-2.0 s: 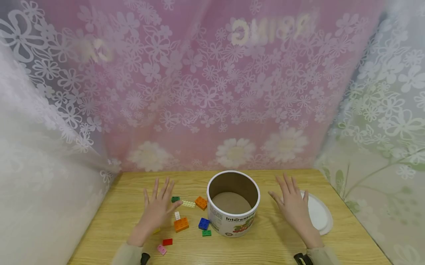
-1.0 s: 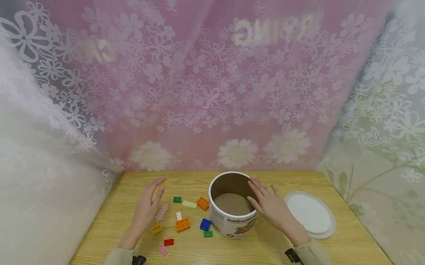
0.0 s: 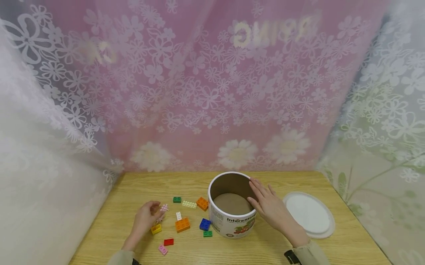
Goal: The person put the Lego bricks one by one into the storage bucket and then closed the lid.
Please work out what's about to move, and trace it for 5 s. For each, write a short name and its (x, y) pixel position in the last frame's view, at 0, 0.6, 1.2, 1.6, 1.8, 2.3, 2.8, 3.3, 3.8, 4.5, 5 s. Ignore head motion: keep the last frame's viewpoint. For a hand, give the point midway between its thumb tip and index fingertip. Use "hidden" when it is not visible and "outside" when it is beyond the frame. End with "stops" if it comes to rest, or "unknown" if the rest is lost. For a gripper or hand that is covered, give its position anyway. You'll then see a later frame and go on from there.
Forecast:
long light pink Lego brick: (163, 211) (162, 210) (165, 204) (173, 197) (177, 194) (190, 185) (203, 180) (220, 180) (230, 186) (232, 187) (227, 203)
left hand: (166, 207) (168, 212) (171, 204) (180, 197) (184, 193) (196, 185) (210, 181) (226, 181) (237, 186) (238, 187) (238, 180)

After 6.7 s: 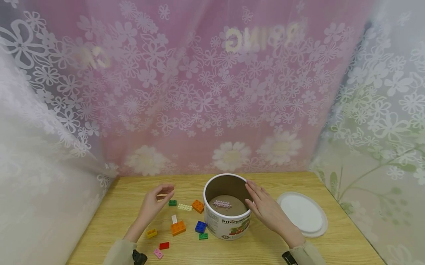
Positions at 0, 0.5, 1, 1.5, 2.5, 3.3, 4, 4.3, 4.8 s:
yellow Lego brick: (151, 233) (151, 233) (151, 232) (153, 226) (171, 203) (192, 188) (215, 183) (223, 185) (231, 189)
left hand: (179, 190) (168, 212) (162, 230) (164, 226) (182, 202) (202, 187) (225, 182) (233, 185) (242, 190)

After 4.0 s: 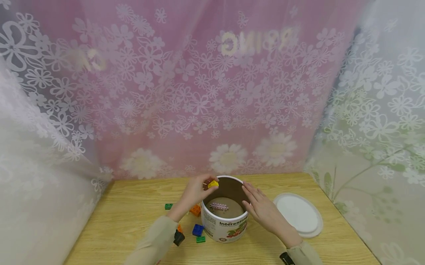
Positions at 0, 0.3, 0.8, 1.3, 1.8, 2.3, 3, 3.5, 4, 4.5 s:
yellow Lego brick: (212, 185) (220, 187) (229, 190) (233, 191) (235, 213) stops
left hand: (222, 184) (230, 187) (239, 191) (240, 191) (239, 185) (231, 177) (201, 176) (186, 188) (179, 201) (178, 205)

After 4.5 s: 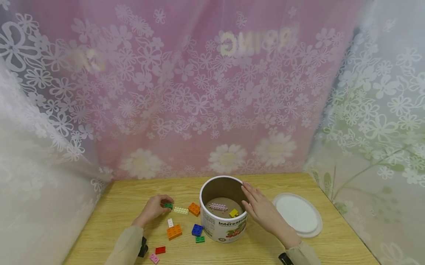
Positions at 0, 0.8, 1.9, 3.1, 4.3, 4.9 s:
dark green Lego brick: (168, 205) (177, 193) (200, 181) (225, 188) (233, 210) (233, 210)
left hand: (177, 205) (188, 192) (210, 181) (234, 188) (231, 177) (209, 176)

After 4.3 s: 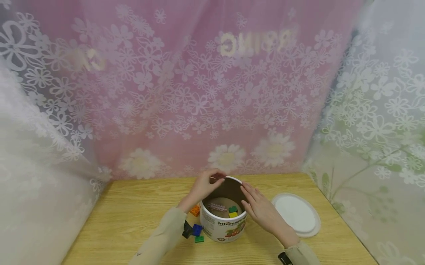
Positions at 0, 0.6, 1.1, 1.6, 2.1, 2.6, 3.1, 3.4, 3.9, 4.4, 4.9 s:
small white Lego brick: (170, 222) (170, 222) (170, 222) (170, 222) (170, 222) (170, 219) (172, 204) (177, 198) (184, 192) (199, 186) (215, 186)
left hand: (230, 177) (209, 176) (189, 186) (182, 206) (176, 220) (179, 219) (181, 204) (185, 198) (192, 192) (207, 185) (222, 187)

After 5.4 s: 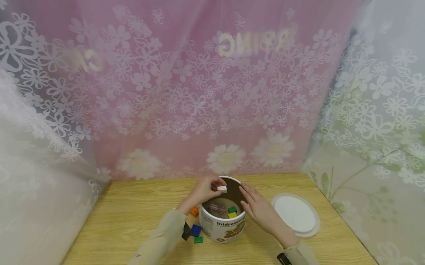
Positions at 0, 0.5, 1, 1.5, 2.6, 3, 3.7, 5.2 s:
small white Lego brick: (222, 188) (223, 185) (223, 215) stops
large orange Lego brick: (172, 233) (172, 233) (172, 233) (172, 233) (172, 233) (172, 233) (173, 231) (174, 210)
left hand: (229, 188) (231, 186) (230, 183) (223, 176) (193, 188) (188, 205) (186, 228) (185, 209)

